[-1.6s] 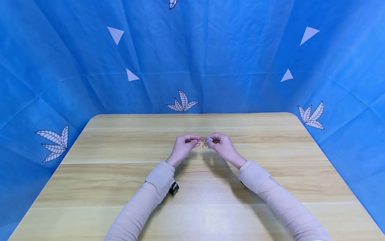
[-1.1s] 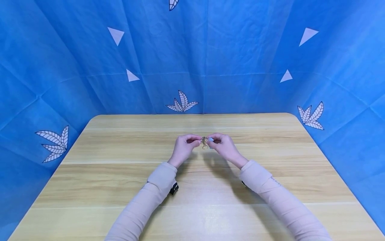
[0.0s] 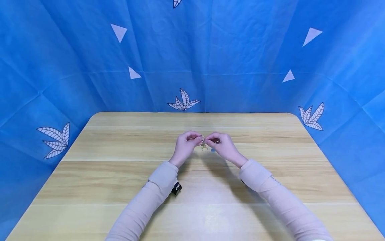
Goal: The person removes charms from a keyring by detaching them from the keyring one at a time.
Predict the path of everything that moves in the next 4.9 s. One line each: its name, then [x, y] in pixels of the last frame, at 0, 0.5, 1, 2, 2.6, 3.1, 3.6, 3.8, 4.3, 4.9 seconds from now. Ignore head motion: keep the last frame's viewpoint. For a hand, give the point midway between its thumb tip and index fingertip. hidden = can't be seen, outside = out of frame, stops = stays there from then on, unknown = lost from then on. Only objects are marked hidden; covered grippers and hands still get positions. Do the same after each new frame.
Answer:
small metal keyring with key: [203, 143] [203, 145] [202, 144] [205, 150] [201, 155] [204, 155] [204, 152] [203, 150] [202, 149] [200, 152]
left hand: [199, 137] [201, 142] [200, 141] [203, 150] [199, 150] [199, 151] [200, 149] [202, 147] [200, 146] [198, 147]
right hand: [203, 141] [203, 144] [202, 144] [205, 147] [205, 152] [204, 151] stops

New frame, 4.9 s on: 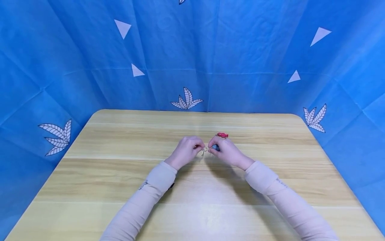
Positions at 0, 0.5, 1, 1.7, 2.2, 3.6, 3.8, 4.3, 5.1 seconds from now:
small metal keyring with key: [203, 153] [203, 153] [202, 152] [207, 150] [210, 146] [208, 143] [208, 142] [206, 143] [209, 146]
blue charm with gold clasp: [214, 147] [213, 147] [212, 147] [214, 143] [216, 141] [220, 142] [220, 142] [222, 139] [221, 142]
left hand: [201, 148] [201, 148] [199, 149] [204, 146] [208, 143] [204, 141] [204, 140] [204, 137] [208, 141]
right hand: [206, 149] [208, 149] [203, 151] [204, 144] [207, 142] [209, 142] [209, 142] [209, 138] [209, 144]

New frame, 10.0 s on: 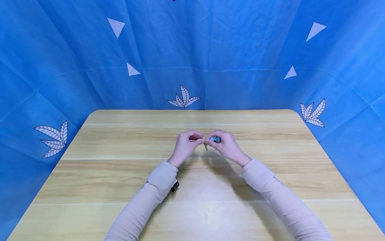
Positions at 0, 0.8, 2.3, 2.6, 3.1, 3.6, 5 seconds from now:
small metal keyring with key: [205, 144] [203, 142] [207, 142] [206, 146] [205, 144] [205, 143] [196, 142]
blue charm with gold clasp: [215, 139] [217, 137] [219, 138] [219, 141] [220, 140] [219, 139] [225, 137]
left hand: [202, 138] [201, 136] [203, 137] [204, 140] [203, 138] [202, 137] [193, 136]
right hand: [204, 141] [205, 139] [207, 139] [207, 143] [207, 141] [207, 140] [215, 138]

